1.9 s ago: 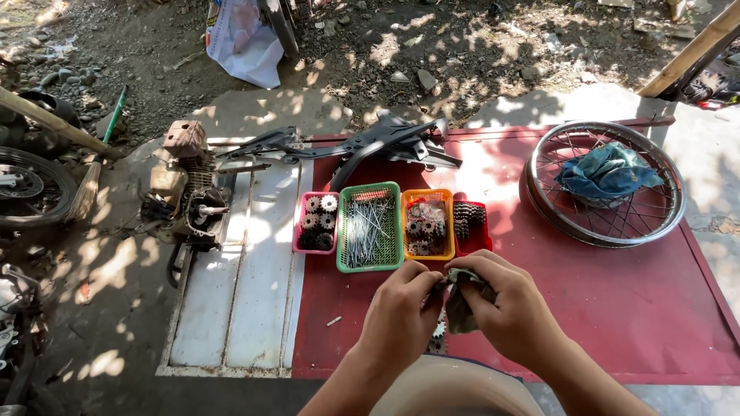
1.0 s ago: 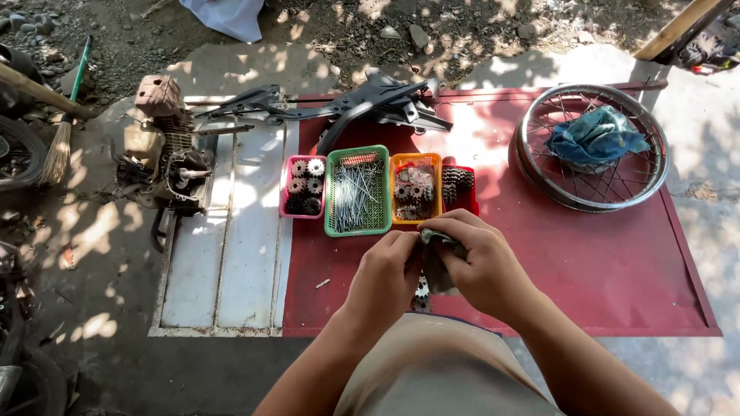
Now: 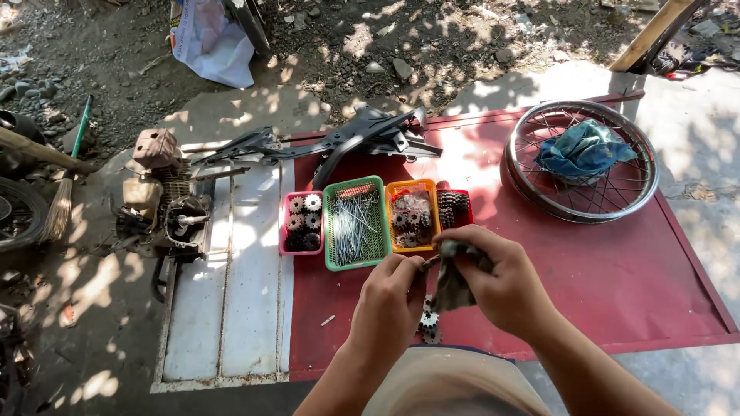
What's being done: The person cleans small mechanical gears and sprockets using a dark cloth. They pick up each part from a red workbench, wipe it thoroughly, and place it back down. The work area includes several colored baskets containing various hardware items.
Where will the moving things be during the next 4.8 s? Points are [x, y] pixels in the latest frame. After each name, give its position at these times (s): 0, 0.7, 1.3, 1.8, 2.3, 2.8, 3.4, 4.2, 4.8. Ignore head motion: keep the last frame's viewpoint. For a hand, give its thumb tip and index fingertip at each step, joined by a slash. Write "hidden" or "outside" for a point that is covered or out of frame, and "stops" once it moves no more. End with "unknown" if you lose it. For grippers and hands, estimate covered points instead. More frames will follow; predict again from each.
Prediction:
dark olive cloth: [454, 277] [455, 290] [443, 287] [459, 275] [446, 278] [442, 282] [444, 288] [466, 279] [454, 289]
small dark metal sprocket: [427, 266] [433, 277] [430, 270] [426, 263] [431, 274] hidden hidden [435, 273] [428, 292]
left hand: [421, 285]/[425, 259] [437, 290]/[441, 268] [427, 289]/[429, 267] [422, 271]/[429, 258] [429, 279]/[436, 269] [420, 274]/[426, 259] [424, 277]/[427, 263] [424, 282]/[434, 269] [436, 291]/[438, 278]
right hand: [458, 263]/[439, 244] [461, 284]/[443, 260] [451, 285]/[432, 262] [464, 260]/[440, 240] [454, 271]/[430, 253] [449, 279]/[432, 260] [447, 286]/[428, 257] [472, 259]/[450, 247] [454, 260]/[438, 250]

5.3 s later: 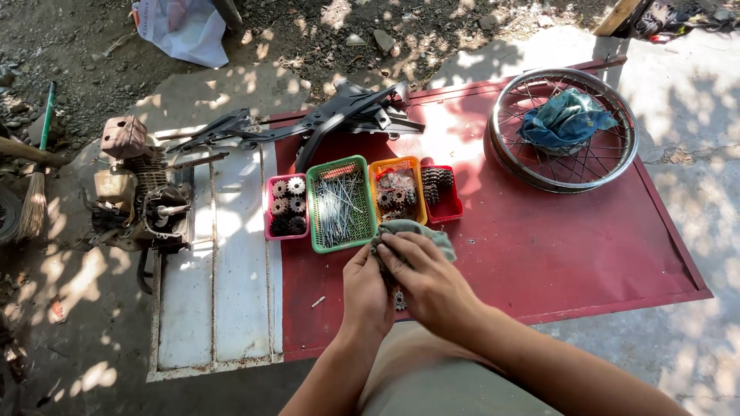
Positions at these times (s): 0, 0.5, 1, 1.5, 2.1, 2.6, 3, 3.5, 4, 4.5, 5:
dark olive cloth: [414, 239] [385, 259] [411, 260] [407, 282] [430, 284] [389, 258] [395, 248] [409, 246] [402, 278] [410, 263] [416, 283]
small dark metal sprocket: [399, 264] [393, 260] [386, 257] [392, 241] [376, 258] [377, 242] [383, 254] [392, 252] [387, 243] [393, 250] [396, 248]
left hand: [379, 246]/[394, 237] [359, 229]/[393, 221] [355, 230]/[394, 214] [371, 237]/[393, 207] [354, 245]/[390, 224] [355, 231]/[384, 215] [359, 230]/[387, 231] [362, 229]/[400, 210] [364, 219]/[402, 208] [376, 229]/[407, 222] [383, 224]/[414, 219]
right hand: [395, 276]/[378, 244] [396, 281]/[374, 259] [403, 257]/[390, 245] [394, 273]/[379, 257] [435, 241]/[420, 234] [403, 286]/[383, 247] [411, 266]/[402, 241] [407, 249]/[394, 216] [396, 273]/[378, 259] [406, 268]/[399, 257] [408, 284]/[397, 267]

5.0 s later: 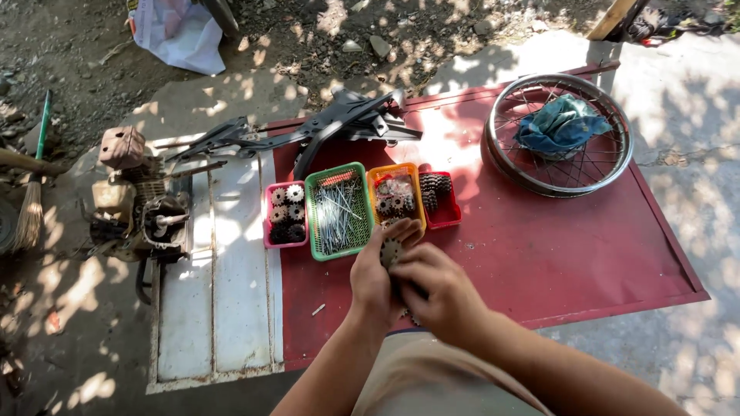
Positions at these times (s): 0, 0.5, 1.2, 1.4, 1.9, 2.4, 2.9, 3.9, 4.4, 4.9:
dark olive cloth: [410, 289] [431, 249] [445, 230] hidden hidden hidden [414, 303] [382, 329] [380, 285] [350, 238]
small dark metal sprocket: [391, 254] [403, 258] [442, 218] [446, 203] [438, 195] [434, 199] hidden hidden hidden hidden
small brownish metal sprocket: hidden hidden [377, 284] [377, 284] hidden hidden hidden [368, 303] [358, 276] [339, 219]
left hand: [377, 231]/[407, 225] [371, 228]/[415, 224] [436, 192]/[446, 209] [447, 196]/[453, 201] [445, 197]/[440, 205] [443, 199]/[439, 205] [376, 285]/[379, 292] [360, 301]/[361, 315] [344, 273]/[360, 268] [322, 225]/[346, 210]
right hand: [403, 290]/[392, 273] [420, 244]/[412, 234] [442, 232]/[443, 224] [446, 225]/[447, 219] [439, 197]/[437, 198] [436, 203]/[434, 201] [410, 286]/[410, 284] [373, 309]/[377, 303] [371, 260]/[368, 266] [357, 249]/[341, 233]

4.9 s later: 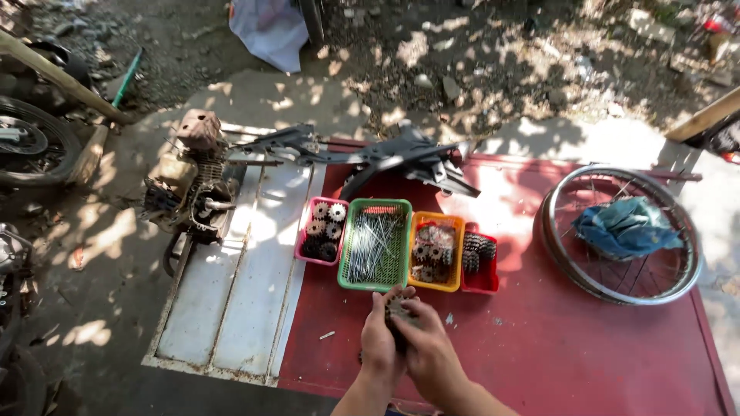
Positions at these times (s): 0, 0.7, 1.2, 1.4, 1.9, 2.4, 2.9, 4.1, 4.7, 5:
dark olive cloth: [399, 324] [459, 364] [473, 343] [467, 367] [469, 361] [472, 353] [458, 405] [478, 406] [507, 406] [466, 414]
small brownish metal sprocket: [397, 307] [462, 335] [485, 342] [484, 351] [483, 361] [496, 377] [471, 378] [500, 393] [479, 382] [475, 403]
left hand: [372, 297]/[400, 287] [425, 298]/[457, 284] [452, 309]/[481, 292] [434, 293]/[482, 286] [418, 294]/[487, 291] [429, 299]/[496, 298] [428, 309]/[458, 293] [437, 307]/[493, 311] [444, 303]/[450, 305] [441, 331]/[449, 347]
right hand: [403, 339]/[391, 316] [450, 353]/[442, 337] [472, 327]/[464, 311] [462, 364]/[453, 339] [458, 371]/[452, 353] [484, 349]/[477, 331] [457, 397]/[448, 382] [466, 387]/[476, 389] [516, 378]/[510, 350] [476, 389]/[459, 359]

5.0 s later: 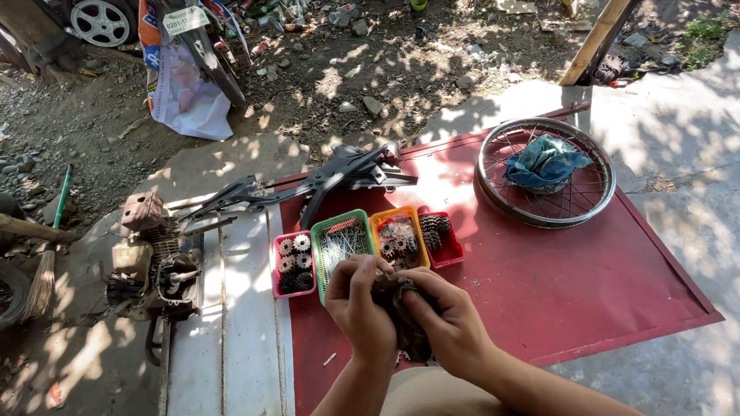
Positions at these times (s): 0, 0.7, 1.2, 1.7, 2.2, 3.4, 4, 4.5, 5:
dark olive cloth: [409, 321] [413, 341] [445, 310] [451, 323] [459, 324] [442, 327] [440, 313] [430, 315] [468, 315]
small brownish metal sprocket: [382, 289] [386, 304] [360, 295] [387, 299] [416, 303] [415, 300] [421, 279] [412, 287] [436, 284]
left hand: [366, 266]/[376, 276] [378, 293]/[364, 310] [380, 281]/[370, 296] [452, 297]/[435, 317] [422, 279]/[416, 304] [408, 296]/[410, 301] [419, 277]/[415, 297] [399, 272]/[399, 298] [454, 278]/[452, 276]
right hand: [410, 299]/[391, 284] [412, 303]/[389, 296] [442, 281]/[423, 274] [426, 283]/[426, 296] [447, 294]/[428, 294] [432, 294]/[412, 302] [432, 281]/[426, 263] [426, 295]/[407, 281] [466, 274]/[454, 270]

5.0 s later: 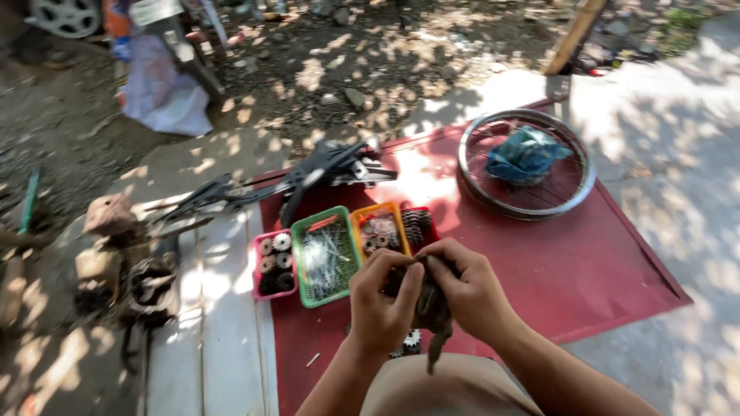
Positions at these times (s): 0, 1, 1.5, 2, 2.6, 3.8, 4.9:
dark olive cloth: [434, 306] outside [501, 408] [479, 342] [469, 311] [467, 311] [462, 304]
small brownish metal sprocket: [399, 277] [510, 394] [493, 367] [462, 309] [452, 287] [447, 285] [437, 286]
left hand: [417, 271]/[415, 269] [491, 401]/[516, 390] [489, 379]/[507, 367] [465, 317]/[473, 302] [448, 312]/[451, 279] [445, 303]/[442, 269] [440, 301]/[435, 262]
right hand: [431, 265]/[419, 262] [521, 400]/[509, 388] [542, 400]/[526, 386] [498, 327]/[482, 304] [471, 298]/[456, 285] [458, 280]/[450, 277] [464, 277]/[451, 274]

